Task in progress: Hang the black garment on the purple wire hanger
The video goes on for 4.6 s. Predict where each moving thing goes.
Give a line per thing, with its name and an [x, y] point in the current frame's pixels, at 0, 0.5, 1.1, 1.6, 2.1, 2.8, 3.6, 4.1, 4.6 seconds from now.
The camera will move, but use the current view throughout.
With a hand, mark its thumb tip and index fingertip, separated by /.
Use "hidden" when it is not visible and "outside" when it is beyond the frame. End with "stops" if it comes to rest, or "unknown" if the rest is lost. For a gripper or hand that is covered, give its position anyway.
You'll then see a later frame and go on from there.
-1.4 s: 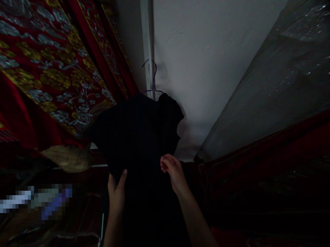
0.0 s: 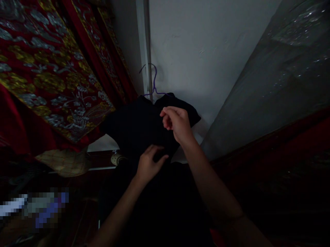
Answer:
black garment: [148, 145] [153, 151] [150, 149] [150, 184] [155, 172] [155, 167] [166, 151] [171, 149] [163, 147]
left hand: [166, 157]/[166, 155] [154, 108]/[154, 109] [102, 144]/[106, 145] [141, 156]/[144, 156] [146, 156]/[147, 164] [122, 147]/[119, 150] [126, 107]/[133, 105] [129, 102]/[131, 100] [123, 105]/[126, 103]
right hand: [164, 105]/[162, 113] [157, 114]/[156, 123] [158, 152]/[157, 161] [152, 161]/[146, 159] [156, 134]/[152, 135] [171, 121]/[173, 126] [196, 112]/[201, 101] unknown

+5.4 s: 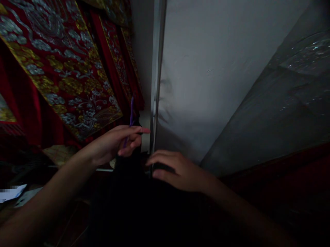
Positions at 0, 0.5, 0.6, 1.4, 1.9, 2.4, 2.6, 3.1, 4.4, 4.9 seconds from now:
black garment: [137, 182] [134, 176] [134, 172] [155, 161] [156, 162] [148, 161] [148, 160] [153, 160] [138, 141] [150, 164]
purple wire hanger: [131, 123] [117, 129] [122, 118] [150, 103] stops
left hand: [141, 127]/[149, 135] [115, 134]/[116, 132] [112, 124]/[114, 120] [144, 138]/[141, 141] [138, 151]/[137, 150] [141, 171]/[139, 165] [142, 172]/[139, 164] [150, 175]/[150, 176] unknown
right hand: [153, 175]/[147, 167] [170, 127]/[169, 131] [176, 115]/[175, 120] [201, 120]/[193, 121] [198, 135]/[197, 134] [146, 171]/[148, 179] [149, 172]/[149, 180] [151, 169]/[149, 178] [148, 141]/[147, 148] [153, 171]/[152, 180]

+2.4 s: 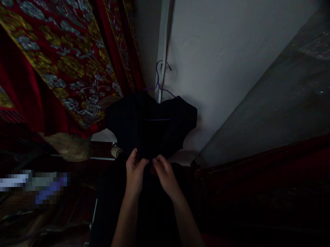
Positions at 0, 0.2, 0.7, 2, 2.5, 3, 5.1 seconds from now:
black garment: [154, 150] [153, 149] [158, 148] [143, 129] [155, 152] [157, 181] [163, 147]
left hand: [147, 158]/[144, 153] [148, 159]/[145, 152] [154, 163]/[155, 164] unknown
right hand: [152, 158]/[153, 166] [155, 160]/[155, 167] [157, 157]/[155, 165] [153, 130]/[152, 137] [158, 159]/[157, 167] [160, 156]/[153, 150] [199, 105]/[198, 99]

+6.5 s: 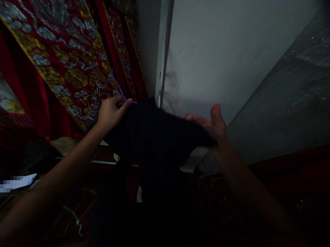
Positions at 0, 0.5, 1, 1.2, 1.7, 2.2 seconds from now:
black garment: [157, 151] [133, 178] [146, 152] [148, 139] [148, 159] [142, 157]
purple wire hanger: [126, 102] [134, 126] [170, 100] [174, 82] [163, 96] [163, 96]
left hand: [130, 100]/[128, 105] [154, 109]/[165, 125] [105, 117]/[116, 115] [111, 126]/[122, 126] [131, 161]/[129, 158] [130, 172]/[129, 164]
right hand: [212, 99]/[175, 125] [146, 141]/[153, 121] [186, 134]/[193, 116] [189, 120]/[198, 101] [171, 157]/[174, 148] [151, 165]/[152, 165]

